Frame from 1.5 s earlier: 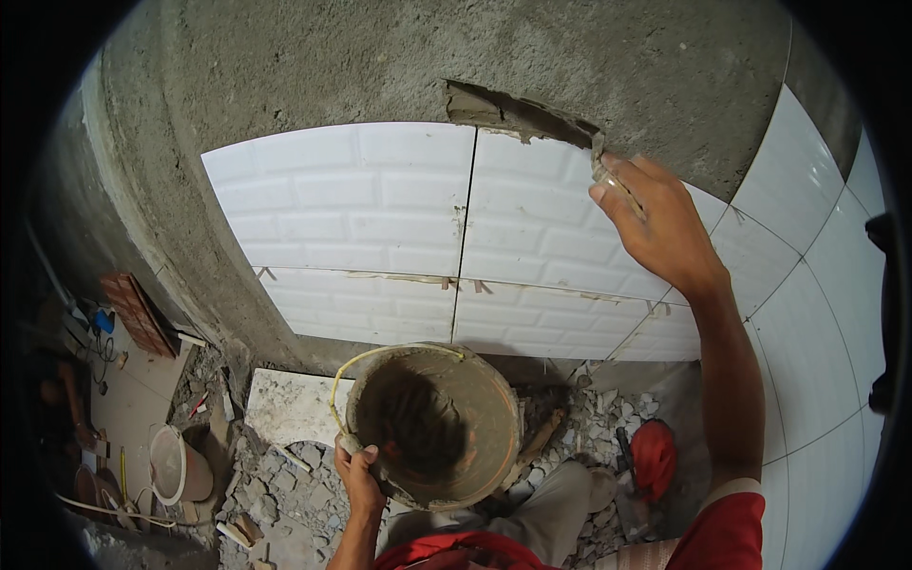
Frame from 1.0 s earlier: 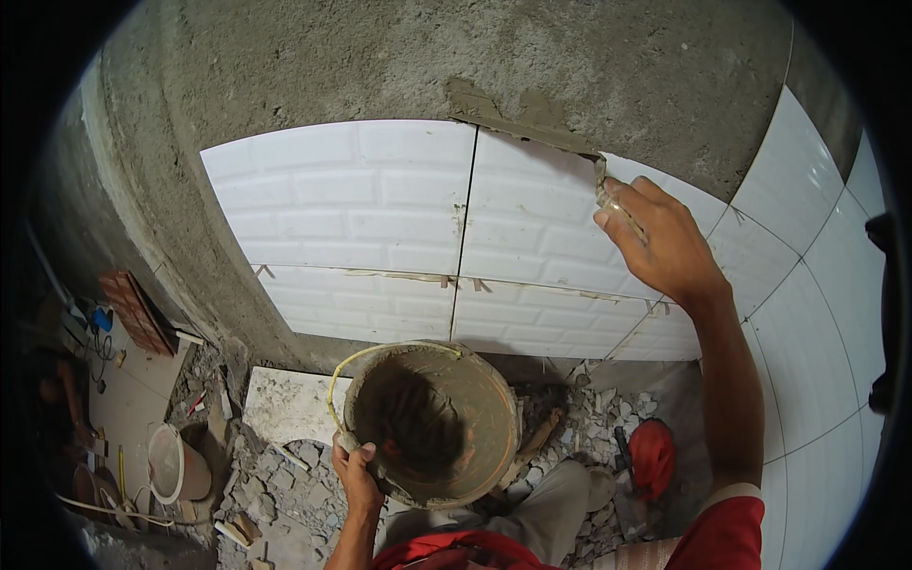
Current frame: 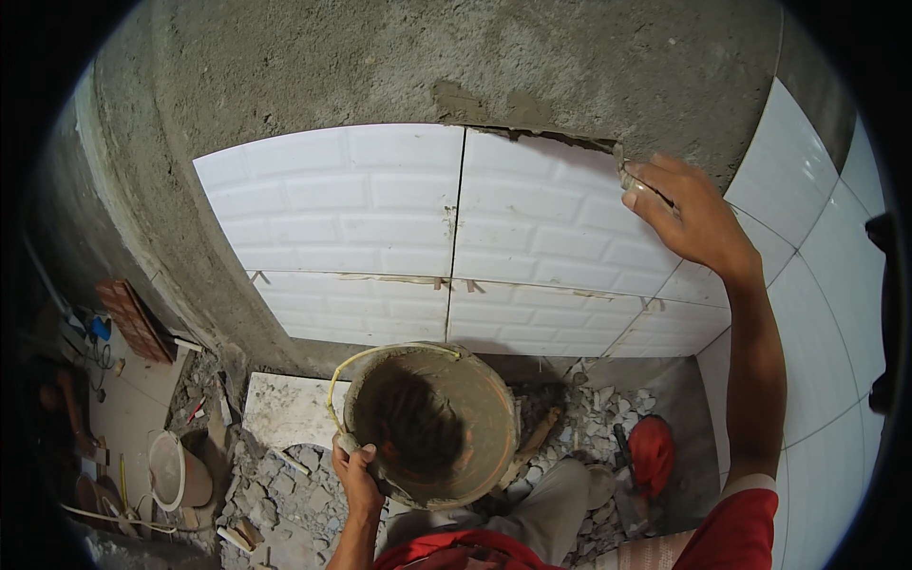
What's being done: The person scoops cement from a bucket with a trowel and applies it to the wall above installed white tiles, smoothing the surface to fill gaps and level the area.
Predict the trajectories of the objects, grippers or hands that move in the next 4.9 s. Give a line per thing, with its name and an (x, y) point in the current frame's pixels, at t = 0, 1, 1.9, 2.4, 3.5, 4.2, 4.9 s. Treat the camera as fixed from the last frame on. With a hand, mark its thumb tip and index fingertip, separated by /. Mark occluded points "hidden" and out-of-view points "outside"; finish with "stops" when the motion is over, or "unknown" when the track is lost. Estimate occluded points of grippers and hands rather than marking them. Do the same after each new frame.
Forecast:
cement-coated bucket with yellow handle: (430, 425) (428, 426) (437, 433) (445, 437) (455, 443) (470, 450) (464, 447)
metal trowel with wooden handle: (581, 142) (623, 154) (526, 393) (477, 428) (496, 427) (467, 418) (485, 423)
left hand: (369, 450)/(359, 425) (366, 450)/(358, 431) (374, 456)/(365, 424) (381, 459)/(369, 418) (392, 457)/(385, 412) (409, 467)/(410, 418) (415, 458)/(408, 412)
right hand: (634, 197)/(639, 184) (676, 199)/(677, 185) (585, 430)/(582, 402) (539, 446)/(542, 423) (528, 478)/(518, 468) (466, 465)/(468, 469) (466, 458)/(469, 463)

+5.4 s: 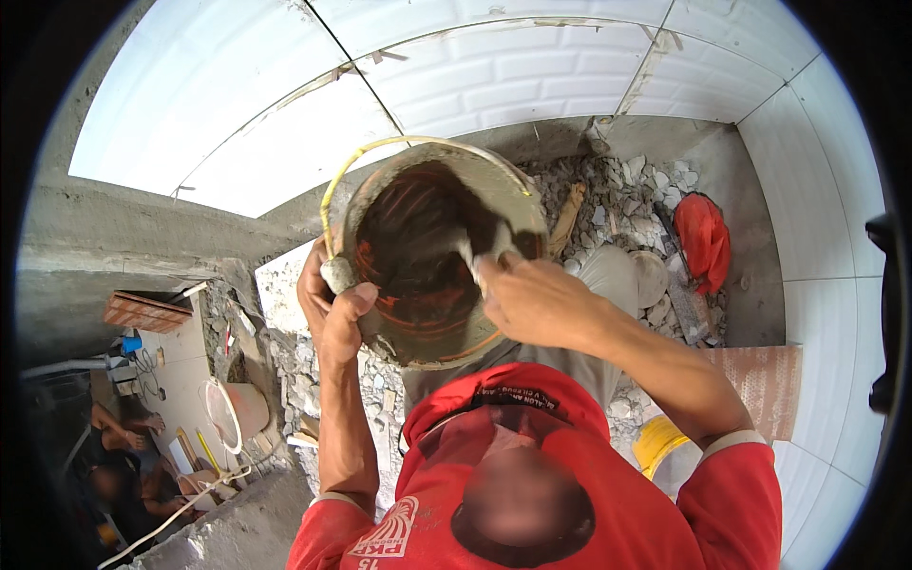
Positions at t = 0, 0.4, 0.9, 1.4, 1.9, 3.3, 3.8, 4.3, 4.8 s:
cement-coated bucket with yellow handle: (443, 254) (453, 256) (457, 256) (457, 255) (455, 257) (459, 257) (457, 251) stops
metal trowel with wooden handle: (459, 239) (473, 280) (491, 266) (478, 260) (472, 221) (494, 273) (489, 217) (493, 269) (496, 240)
left hand: (364, 291)/(351, 236) (372, 284)/(365, 233) (384, 283)/(376, 232) (383, 287)/(376, 244) (384, 290)/(376, 238) (390, 294)/(379, 246) (397, 287)/(379, 234) (405, 289)/(385, 239) (416, 291)/(390, 244)
right hand: (495, 299)/(497, 271) (499, 321)/(506, 301) (513, 307)/(518, 288) (503, 308)/(512, 295) (498, 288)/(506, 277) (509, 315)/(524, 300) (514, 283)/(522, 275) (509, 308)/(523, 300) (510, 299)/(521, 288)

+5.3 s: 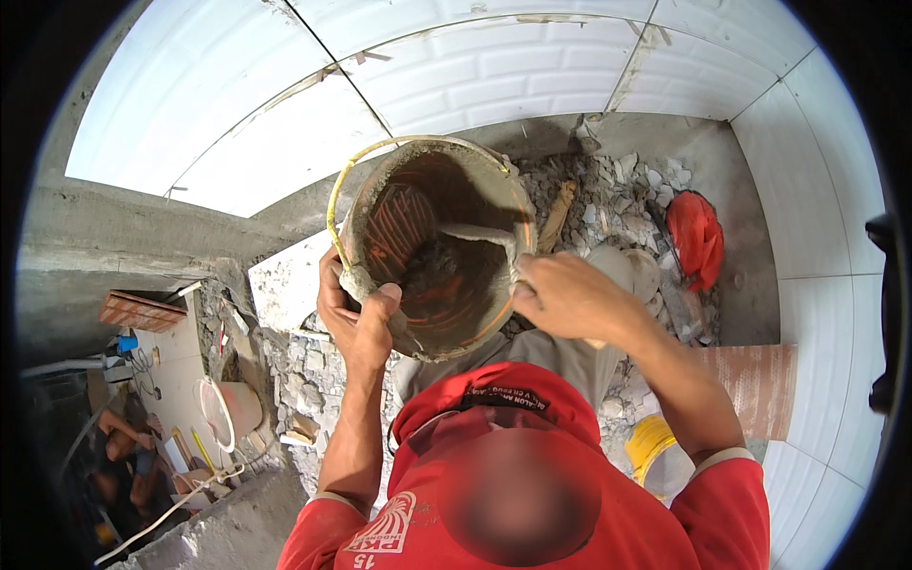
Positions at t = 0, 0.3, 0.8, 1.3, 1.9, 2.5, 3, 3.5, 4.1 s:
cement-coated bucket with yellow handle: (440, 249) (414, 234) (387, 225) (383, 227) (400, 229) (433, 230) (436, 237) (427, 237) (413, 234)
metal trowel with wooden handle: (493, 237) (495, 236) (557, 288) (453, 255) (602, 251) (521, 303) (475, 256) (471, 281) (470, 256)
left hand: (387, 292)/(364, 243) (338, 266)/(326, 235) (291, 245)/(300, 227) (287, 246)/(297, 228) (307, 246)/(305, 232) (364, 244)/(349, 213) (368, 253)/(355, 215) (352, 255)/(339, 217) (328, 266)/(318, 225)
right hand: (524, 295)/(534, 288) (542, 278)/(553, 295) (603, 311)/(612, 328) (514, 298)/(503, 265) (643, 296)/(637, 269) (579, 327)/(563, 298) (516, 229)/(496, 216) (518, 260)/(490, 246) (539, 281)/(531, 261)

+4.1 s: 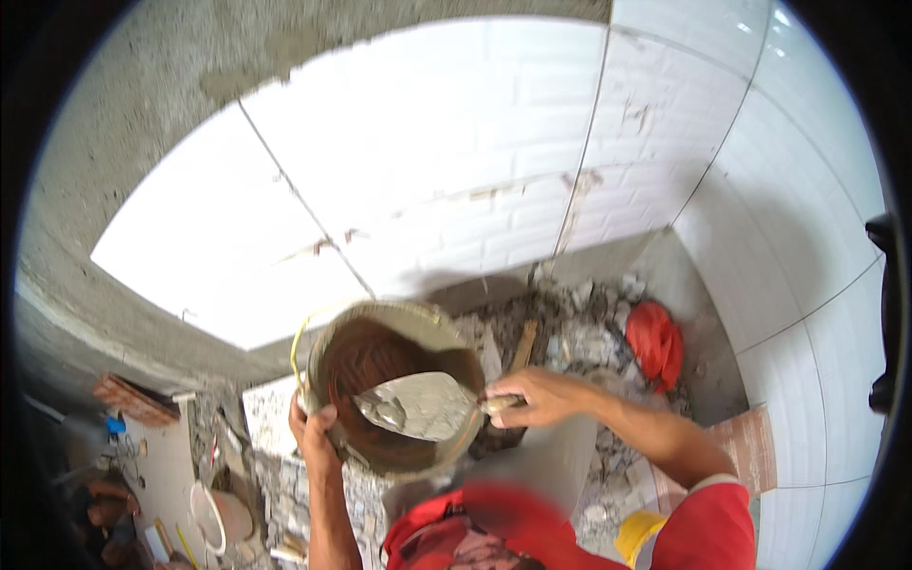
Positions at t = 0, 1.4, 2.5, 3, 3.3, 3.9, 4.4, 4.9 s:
metal trowel with wooden handle: (442, 406) (586, 66) (646, 72) (677, 51) (665, 61) (656, 27) (631, 67) (635, 50)
left hand: (326, 413)/(316, 377) (335, 409)/(327, 382) (332, 411)/(321, 381) (341, 413)/(329, 383) (343, 415)/(332, 386) (342, 418)/(330, 384) (345, 413)/(333, 379) (342, 406)/(332, 377)
right hand: (500, 422)/(493, 406) (622, 130)/(632, 111) (715, 96)/(722, 99) (744, 71)/(760, 94) (726, 82)/(749, 107) (729, 57)/(730, 73) (693, 86)/(689, 93) (707, 49)/(726, 58)

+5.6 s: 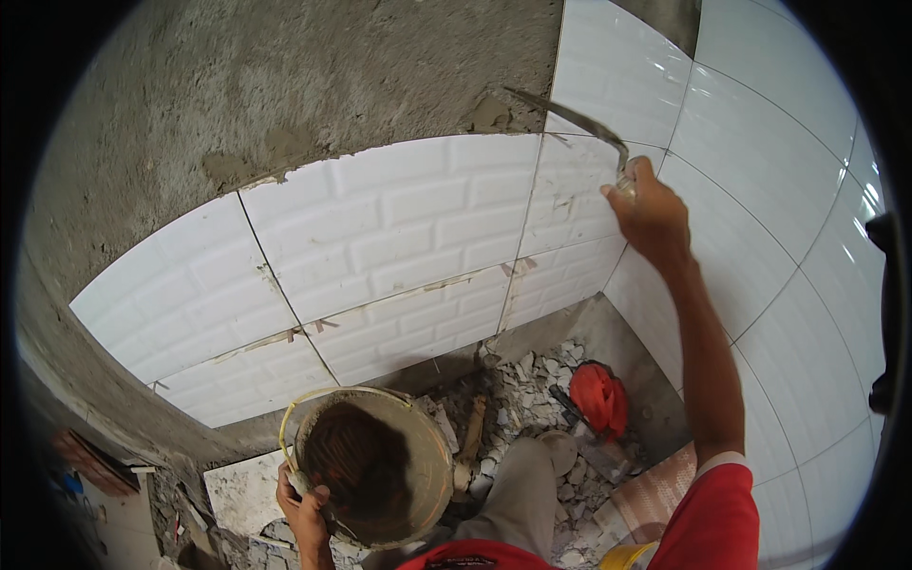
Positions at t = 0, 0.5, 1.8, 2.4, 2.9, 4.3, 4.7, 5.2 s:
metal trowel with wooden handle: (590, 125) (576, 156) (595, 105) (573, 150) (574, 144) (421, 468) (416, 481) (419, 485)
right hand: (611, 190)/(631, 176) (587, 207)/(606, 209) (620, 162)/(632, 160) (586, 204)/(602, 202) (610, 198)/(616, 180) (466, 475)/(476, 460) (449, 497)/(456, 493) (460, 481)/(475, 490)

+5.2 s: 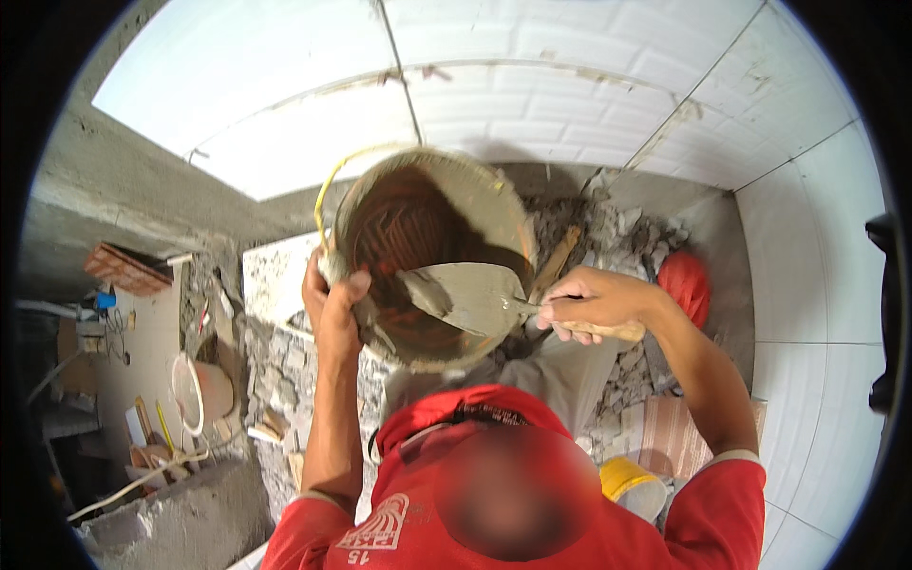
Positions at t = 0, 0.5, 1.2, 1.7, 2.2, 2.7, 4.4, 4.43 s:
metal trowel with wooden handle: (492, 299) (774, 21) outside (769, 19) hidden hidden (491, 270) (488, 275)
left hand: (356, 280)/(345, 242) (362, 269)/(355, 234) (358, 267)/(349, 234) (358, 269)/(349, 236) (356, 266)/(349, 234) (363, 269)/(353, 235) (381, 277)/(367, 239) (383, 279)/(368, 241)
right hand: (544, 313)/(552, 331) (780, 114)/(783, 85) (728, 68)/(739, 41) (788, 94)/(799, 81) (797, 68)/(802, 68) unknown

